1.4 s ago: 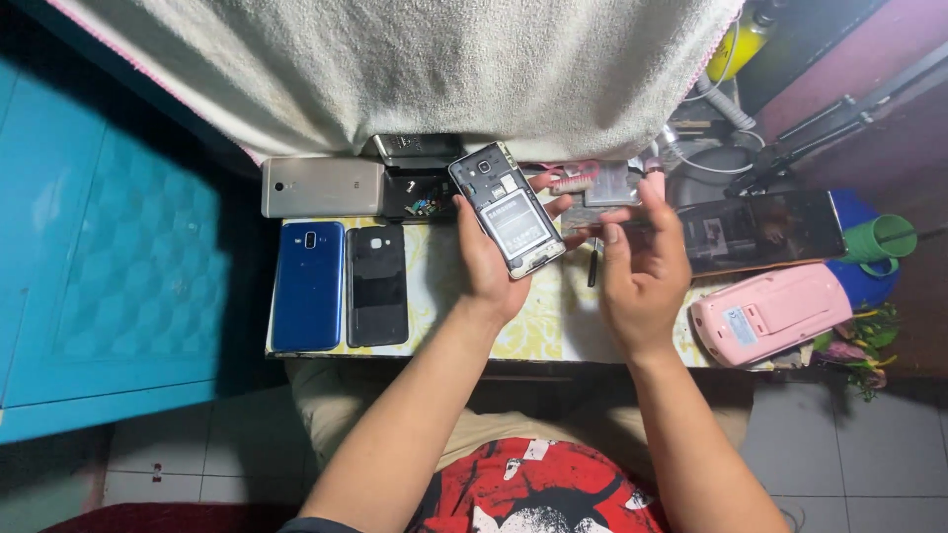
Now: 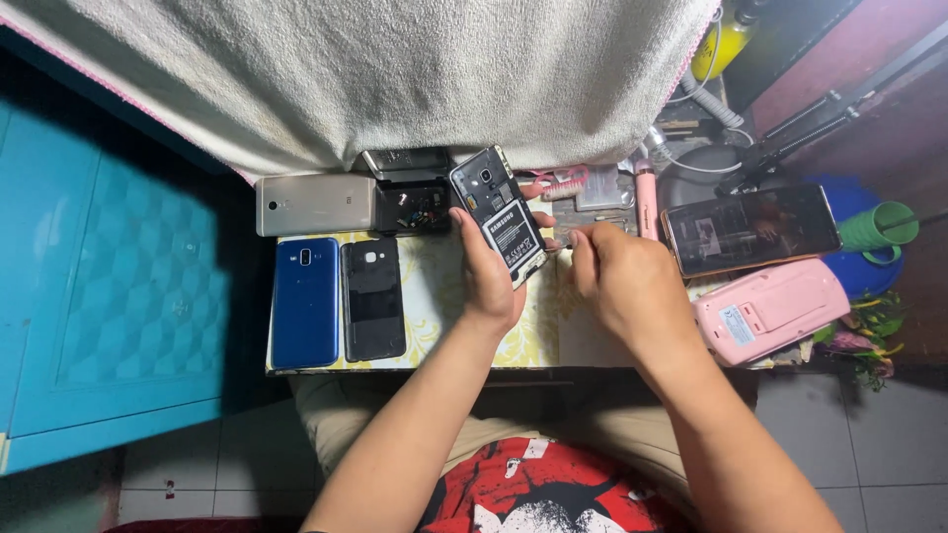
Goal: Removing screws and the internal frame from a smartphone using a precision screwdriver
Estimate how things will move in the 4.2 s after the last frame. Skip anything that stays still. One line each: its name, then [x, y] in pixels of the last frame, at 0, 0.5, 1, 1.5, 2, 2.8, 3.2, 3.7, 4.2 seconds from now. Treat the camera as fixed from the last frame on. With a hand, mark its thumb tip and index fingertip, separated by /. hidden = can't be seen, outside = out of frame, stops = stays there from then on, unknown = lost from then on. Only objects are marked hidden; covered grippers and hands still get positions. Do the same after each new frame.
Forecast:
right hand: [576, 238]/[582, 243] [573, 257]/[579, 259] [575, 253]/[587, 255] [562, 239]/[582, 259] [550, 254]/[571, 256] [561, 242]/[582, 252] [540, 260]/[529, 245] [547, 223]/[568, 217] [563, 230]/[553, 205]

